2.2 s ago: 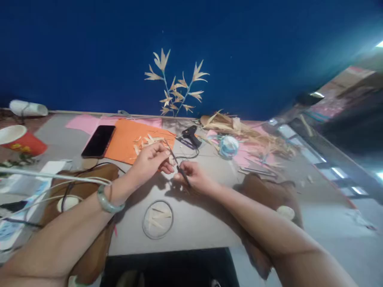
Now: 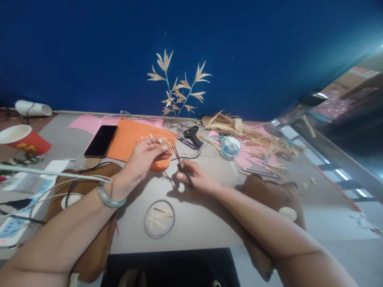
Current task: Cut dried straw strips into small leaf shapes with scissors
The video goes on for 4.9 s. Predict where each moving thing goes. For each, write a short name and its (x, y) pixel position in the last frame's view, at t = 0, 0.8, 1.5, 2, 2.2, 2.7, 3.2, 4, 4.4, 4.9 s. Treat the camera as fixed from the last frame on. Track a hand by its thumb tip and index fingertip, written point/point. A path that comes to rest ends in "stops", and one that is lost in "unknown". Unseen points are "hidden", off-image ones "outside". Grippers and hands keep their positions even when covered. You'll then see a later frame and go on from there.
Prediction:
black-handled scissors: (179, 163) (178, 166) (178, 165) (179, 164) (188, 156) (200, 154) (200, 154) (191, 160) (180, 165) (179, 166)
dried straw strip: (165, 147) (168, 147) (166, 146) (167, 147) (170, 149) (178, 164) (177, 159) (177, 161) (173, 154) (172, 154)
left hand: (169, 145)/(162, 142) (172, 147)/(164, 148) (170, 147)/(164, 148) (170, 148)/(164, 149) (172, 151)/(165, 150) (175, 164)/(176, 162) (177, 161)/(177, 152) (179, 158)/(174, 157) (175, 151)/(170, 152) (174, 151)/(170, 153)
right hand: (175, 175)/(182, 174) (174, 178)/(182, 177) (173, 175)/(184, 178) (174, 173)/(184, 178) (179, 166)/(188, 168) (182, 166)/(189, 160) (182, 164)/(190, 160) (177, 172)/(185, 168) (175, 177)/(185, 177) (174, 177)/(185, 177)

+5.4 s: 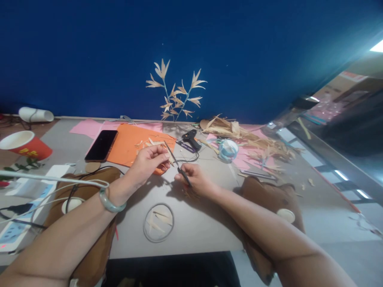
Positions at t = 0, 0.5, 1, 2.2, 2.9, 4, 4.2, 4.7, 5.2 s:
black-handled scissors: (178, 167) (196, 158) (197, 159) (177, 170) (180, 166) (193, 154) (192, 153) (191, 155) (190, 155)
dried straw strip: (169, 156) (174, 166) (176, 168) (159, 147) (158, 147) (162, 216) stops
left hand: (172, 154)/(167, 157) (176, 158)/(171, 160) (180, 166)/(170, 164) (168, 152)/(161, 151) (165, 153)/(160, 152) (163, 175)/(166, 174) (149, 153)/(151, 150) (144, 153)/(146, 155) (151, 154)/(148, 156)
right hand: (173, 176)/(186, 178) (179, 169)/(186, 166) (179, 168)/(187, 166) (173, 182)/(184, 181) (176, 176)/(184, 177) (184, 159)/(188, 166) (183, 159)/(188, 166) (183, 161)/(187, 168) (181, 163)/(187, 168)

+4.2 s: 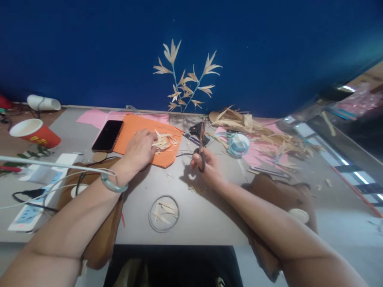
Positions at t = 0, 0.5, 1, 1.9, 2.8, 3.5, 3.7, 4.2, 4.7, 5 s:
black-handled scissors: (201, 147) (200, 148) (198, 149) (204, 154) (185, 161) (185, 161) (185, 161) (186, 159) (184, 163) (183, 163)
dried straw strip: hidden hidden (155, 142) (184, 171) (177, 156) (177, 155) (177, 155) (176, 153) (171, 141) (170, 140)
left hand: (155, 145)/(157, 142) (150, 145)/(152, 147) (158, 146)/(155, 148) (187, 171)/(183, 172) (179, 147)/(175, 151) (179, 148)/(176, 151) (180, 147)/(176, 151) (178, 146)/(174, 150) (173, 141)/(168, 141) (174, 142)/(168, 142)
right hand: (192, 153)/(196, 160) (191, 155)/(195, 162) (189, 156)/(195, 162) (185, 165)/(194, 160) (181, 171)/(192, 174) (179, 171)/(191, 173) (179, 172)/(191, 173) (180, 168)/(191, 172) (179, 173)/(188, 174) (178, 173)/(189, 174)

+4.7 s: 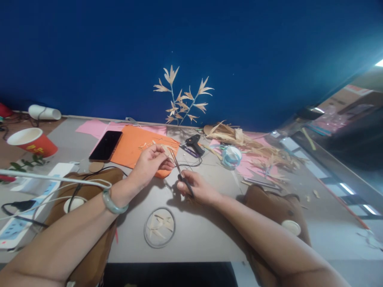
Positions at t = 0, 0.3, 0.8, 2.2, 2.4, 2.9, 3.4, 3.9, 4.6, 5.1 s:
black-handled scissors: (180, 174) (180, 174) (180, 174) (200, 165) (197, 168) (191, 165) (180, 174) stops
dried straw strip: (168, 152) (167, 151) (167, 151) (179, 175) (179, 175) (170, 157) (167, 150) (167, 150) (172, 158) (173, 161)
left hand: (170, 153)/(165, 153) (171, 153)/(165, 154) (171, 153)/(166, 154) (179, 174)/(178, 176) (182, 173)/(178, 172) (178, 160)/(173, 163) (173, 154)/(167, 157) (174, 154)/(168, 156) (174, 157)/(174, 165) (174, 162)/(175, 170)
right hand: (176, 184)/(184, 185) (174, 184)/(185, 185) (174, 184)/(185, 185) (182, 174)/(189, 171) (180, 176)/(187, 173) (181, 175)/(187, 174) (177, 183)/(183, 185) (176, 184)/(186, 187) stops

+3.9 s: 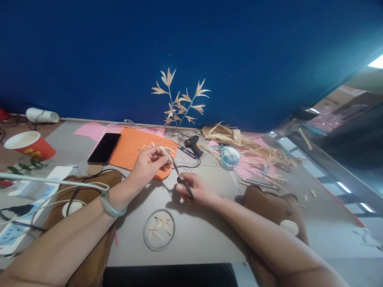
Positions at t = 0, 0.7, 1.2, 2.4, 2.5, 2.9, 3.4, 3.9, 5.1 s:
black-handled scissors: (179, 175) (181, 175) (180, 175) (189, 164) (190, 164) (190, 163) (191, 163) (190, 164) (196, 164)
dried straw strip: (165, 152) (170, 159) (172, 163) (165, 220) stops
dried straw strip: hidden hidden hidden hidden hidden hidden hidden (159, 154) (170, 162)
left hand: (172, 156)/(167, 158) (173, 158)/(172, 167) (173, 164)/(174, 171) (162, 222)/(155, 228) (164, 219)/(158, 219) (159, 167)/(161, 169) unknown
right hand: (175, 186)/(185, 189) (178, 184)/(185, 186) (177, 186)/(187, 187) (182, 170)/(190, 176) (182, 170)/(190, 175) (181, 169)/(190, 176) (182, 169)/(190, 175) (182, 169)/(189, 175) (181, 173)/(190, 172)

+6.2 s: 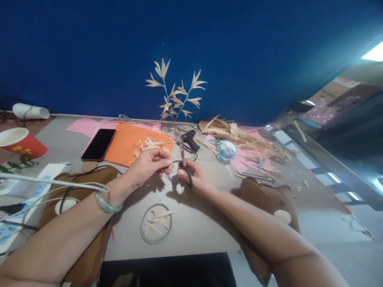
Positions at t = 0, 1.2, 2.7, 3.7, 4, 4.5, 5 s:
black-handled scissors: (183, 163) (176, 170) stops
dried straw strip: (171, 166) (168, 159) (162, 149) stops
left hand: (174, 161)/(169, 161) (170, 155)/(166, 158) (165, 148)/(160, 150) (167, 150)/(159, 151) (170, 153)/(160, 152) stops
right hand: (176, 171)/(182, 173) (169, 180)/(181, 181) stops

